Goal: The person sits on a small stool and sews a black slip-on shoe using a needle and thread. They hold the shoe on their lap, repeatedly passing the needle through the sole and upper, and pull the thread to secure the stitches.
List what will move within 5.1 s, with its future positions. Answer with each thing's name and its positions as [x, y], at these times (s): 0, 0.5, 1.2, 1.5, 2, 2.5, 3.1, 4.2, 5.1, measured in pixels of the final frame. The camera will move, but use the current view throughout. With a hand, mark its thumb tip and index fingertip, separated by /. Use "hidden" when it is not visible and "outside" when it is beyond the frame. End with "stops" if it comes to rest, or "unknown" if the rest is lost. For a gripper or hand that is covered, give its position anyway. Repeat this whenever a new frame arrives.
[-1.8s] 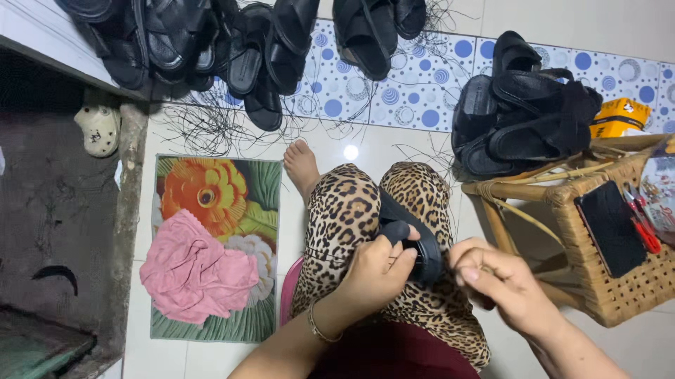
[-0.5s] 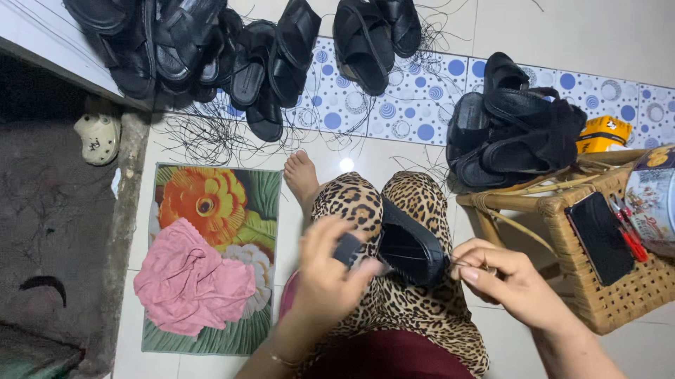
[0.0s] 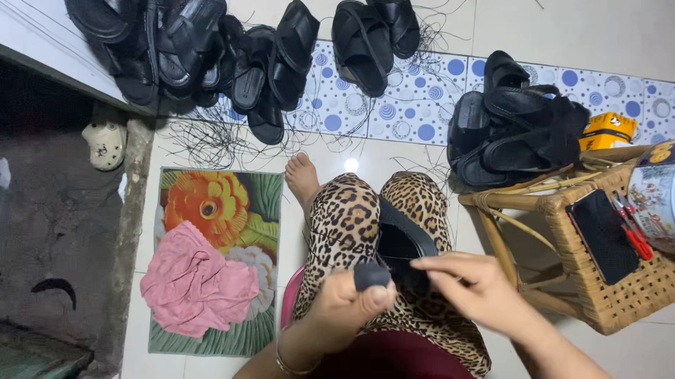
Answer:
black cross-strap sandal: [404, 240] [408, 236] [403, 234] [400, 232] [402, 235] [399, 225] [396, 229] [398, 228] [401, 232]
sewing awl with dark handle: [460, 280] [612, 197] [475, 269] [464, 242] [469, 245] [473, 248] [473, 242] [464, 280] [448, 284]
left hand: [386, 290]/[391, 304] [395, 262]/[396, 262] [314, 202]/[334, 195] [319, 208]/[342, 209] [329, 252]/[330, 257] [290, 274]/[298, 293] [270, 258]/[256, 261] [430, 293]/[415, 245] [413, 296]/[404, 289]
right hand: [432, 275]/[416, 262] [599, 189]/[595, 185] [459, 273]/[442, 284] [462, 209]/[458, 236] [409, 234]/[404, 202] [452, 243]/[446, 224] [470, 254]/[459, 219] [461, 301]/[437, 276] [449, 295]/[441, 280]

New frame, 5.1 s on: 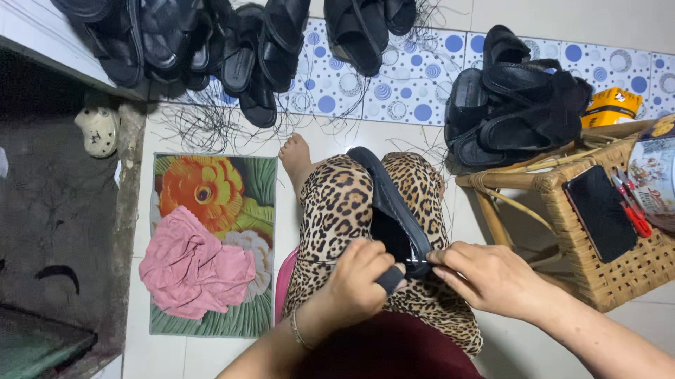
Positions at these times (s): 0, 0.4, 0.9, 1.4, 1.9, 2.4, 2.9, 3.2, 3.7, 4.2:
sewing awl with dark handle: [439, 265] [439, 266] [464, 272] [470, 266] [480, 267] [489, 286] [477, 303] [425, 290] [490, 276] [460, 276]
left hand: [400, 276]/[391, 269] [402, 288]/[410, 279] [410, 271]/[414, 247] [409, 263]/[414, 237] [404, 260]/[411, 236] [398, 250]/[404, 226] [385, 251]/[386, 236] [412, 282]/[413, 251] [329, 255]/[333, 247] [397, 267]/[383, 267]
right hand: [439, 276]/[432, 261] [441, 276]/[432, 259] [464, 287]/[437, 263] [472, 277]/[439, 260] [479, 288]/[448, 263] [480, 273]/[459, 251] [451, 298]/[456, 314] [414, 280]/[409, 265] [458, 275]/[462, 282] [434, 274]/[419, 265]

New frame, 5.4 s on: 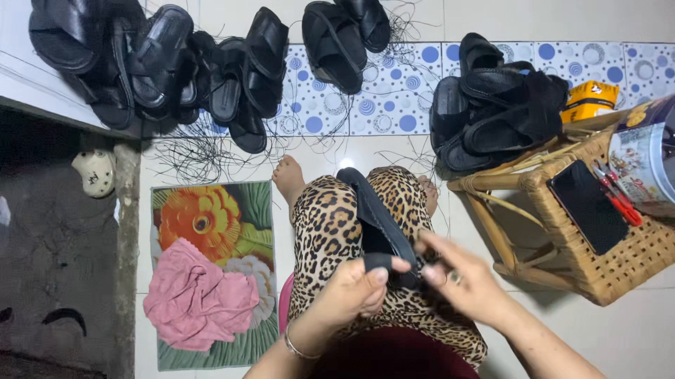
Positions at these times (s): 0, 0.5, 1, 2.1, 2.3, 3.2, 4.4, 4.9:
black cross-strap sandal: [380, 224] [376, 223] [373, 220] [393, 203] [392, 205] [383, 221] [379, 216] [377, 211]
sewing awl with dark handle: [454, 278] [447, 272] [443, 260] [462, 233] [460, 236] hidden [447, 267] [449, 266]
left hand: [382, 274]/[403, 267] [284, 219]/[305, 218] [403, 280]/[399, 262] [301, 294]/[309, 316] [297, 291]/[305, 310] [396, 288]/[377, 292] [407, 284]/[386, 234] [410, 278]/[389, 233]
right hand: [433, 272]/[427, 239] [444, 244]/[435, 268] [412, 249]/[399, 253] [444, 238]/[433, 193] [439, 239]/[430, 195] [400, 248]/[394, 206] [447, 284]/[418, 264] [446, 285]/[420, 260]

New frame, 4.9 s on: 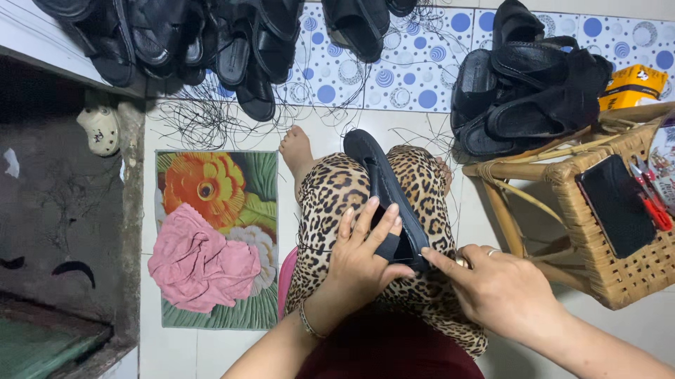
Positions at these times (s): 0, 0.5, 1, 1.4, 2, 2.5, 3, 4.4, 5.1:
black cross-strap sandal: [387, 198] [382, 197] [386, 206] [390, 207] [389, 204] [393, 212] [383, 202] [386, 213] [385, 207]
sewing awl with dark handle: [460, 262] [418, 257] [436, 262] [464, 267] [515, 264] [475, 289] [416, 277] [444, 290] [480, 255]
left hand: [417, 272]/[399, 223] [409, 272]/[394, 226] [416, 301]/[417, 290] [406, 271]/[408, 259] [380, 241]/[390, 221] [387, 256]/[397, 244] [389, 263]/[400, 249] [389, 291]/[378, 298] [397, 287]/[417, 288]
right hand: [454, 281]/[428, 253] [423, 264]/[430, 258] [433, 270]/[424, 245] [455, 285]/[435, 259] [500, 274]/[474, 241] [457, 287]/[472, 298] [410, 279]/[399, 265] [419, 281]/[402, 269] [465, 242]/[461, 216]

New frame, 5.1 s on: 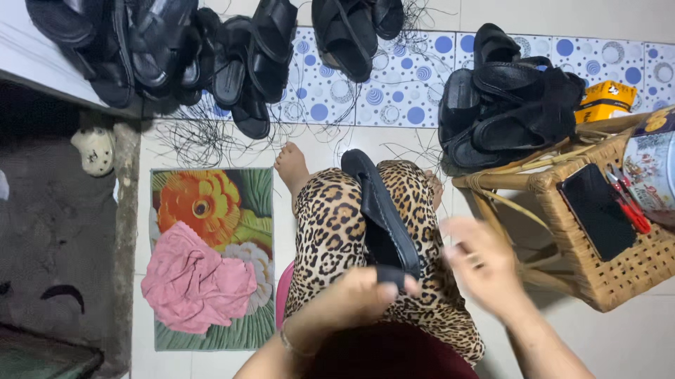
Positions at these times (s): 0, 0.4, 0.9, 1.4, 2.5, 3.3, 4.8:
black cross-strap sandal: [382, 216] [383, 217] [379, 214] [372, 203] [390, 213] [393, 213] [380, 208]
sewing awl with dark handle: [474, 260] [463, 288] [456, 234] hidden [462, 248] [458, 282] [418, 270]
left hand: [395, 293]/[414, 293] [303, 223]/[323, 210] [323, 229]/[338, 219] [249, 252]/[245, 268] [303, 264]/[286, 264] [413, 296]/[395, 243] [407, 290]/[389, 240]
right hand: [458, 249]/[454, 224] [437, 281]/[430, 294] [435, 220]/[442, 250] [376, 233]/[380, 198] [443, 229]/[449, 192] [455, 301]/[433, 276] [415, 276]/[417, 267]

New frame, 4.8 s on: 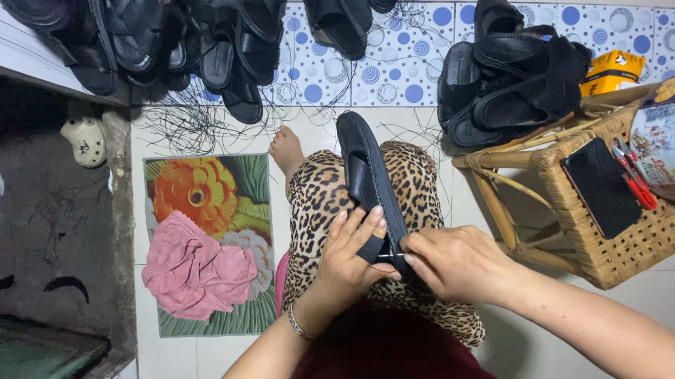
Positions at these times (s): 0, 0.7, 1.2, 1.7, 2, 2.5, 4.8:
sewing awl with dark handle: [413, 255] [427, 261] [498, 264] [503, 271] [467, 271] [459, 285] [470, 242]
left hand: [402, 275]/[383, 225] [394, 270]/[393, 269] [377, 249]/[384, 223] [382, 250]/[381, 225] [388, 252]/[384, 229] [383, 249]/[384, 229] [290, 244]/[287, 241]
right hand: [411, 261]/[413, 251] [430, 271]/[422, 252] [484, 271]/[460, 242] [507, 244]/[499, 255] [453, 256]/[442, 261] [444, 275]/[449, 292] [458, 233]/[452, 193]

